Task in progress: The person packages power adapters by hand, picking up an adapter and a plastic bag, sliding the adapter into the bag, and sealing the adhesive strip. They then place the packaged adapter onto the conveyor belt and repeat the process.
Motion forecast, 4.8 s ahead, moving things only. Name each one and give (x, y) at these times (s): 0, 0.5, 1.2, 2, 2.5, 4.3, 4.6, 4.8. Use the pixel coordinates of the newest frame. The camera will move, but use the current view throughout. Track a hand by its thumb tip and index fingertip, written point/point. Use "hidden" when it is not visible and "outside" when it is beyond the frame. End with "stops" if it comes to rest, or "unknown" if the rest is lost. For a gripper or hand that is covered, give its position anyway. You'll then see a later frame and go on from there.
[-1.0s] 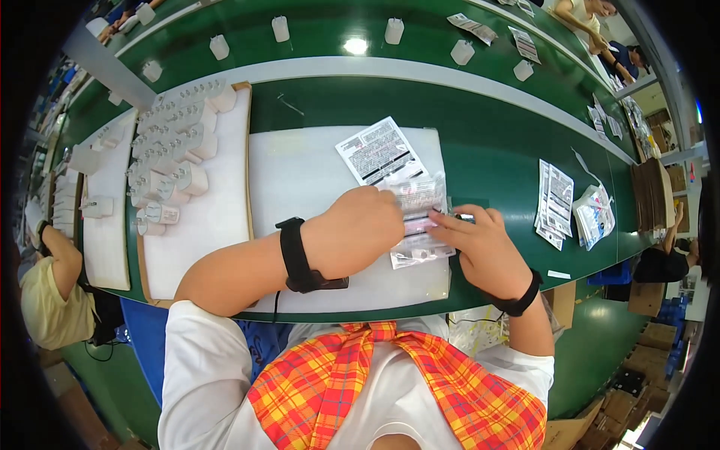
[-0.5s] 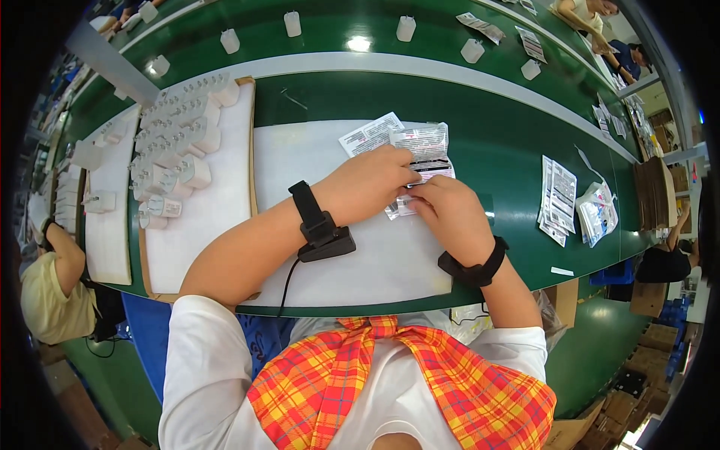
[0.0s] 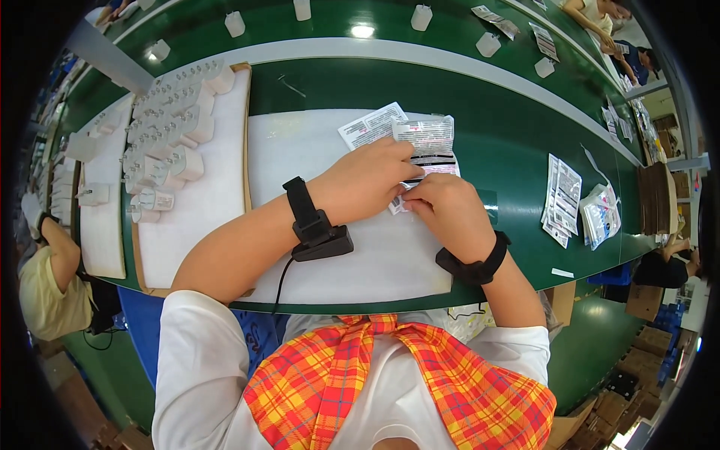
printed plastic bag with adapter: (425, 160) (421, 159) (426, 170) (423, 169) outside stops
flat printed plastic bag: (372, 127) (372, 127) (372, 127) (372, 127) (397, 159) (418, 166) (445, 191) (443, 203)
bunch of white power adapters: hidden hidden hidden hidden hidden (235, 109) (167, 220) (172, 217)
left hand: (399, 188)/(418, 175) (398, 186)/(419, 176) (399, 193)/(410, 181) (396, 185)/(399, 170) (384, 181)/(385, 166) (418, 168)/(422, 153) (446, 156)/(450, 141) (437, 164)/(443, 149)
right hand: (412, 206)/(412, 199) (415, 206)/(414, 203) (576, 258)/(575, 253) (437, 157)/(423, 100) (556, 76)/(552, 56) (244, 126)/(219, 88) (178, 233)/(157, 205) (185, 231)/(165, 209)

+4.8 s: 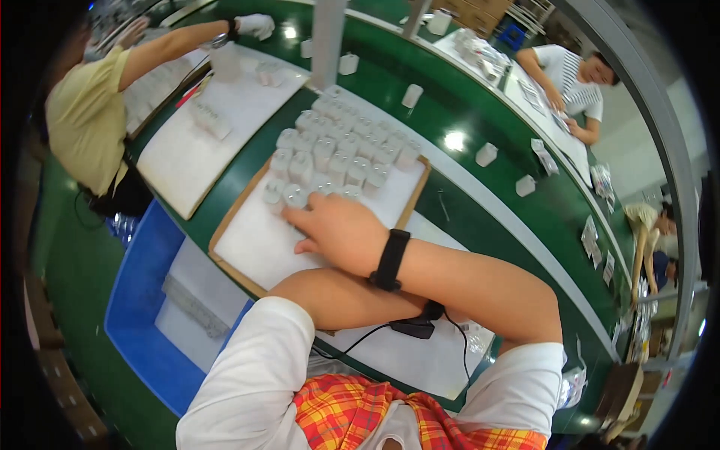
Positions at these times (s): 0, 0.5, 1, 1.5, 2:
flat printed plastic bag: (477, 340) (477, 303) (477, 303) (484, 303) (485, 305)
white power adapter: (525, 186) (525, 186) (525, 186) (488, 157) (478, 145)
right hand: (300, 245)/(293, 211) (527, 165)/(533, 146) (499, 172)/(501, 153) (487, 155)/(493, 144) (483, 145)/(491, 142)

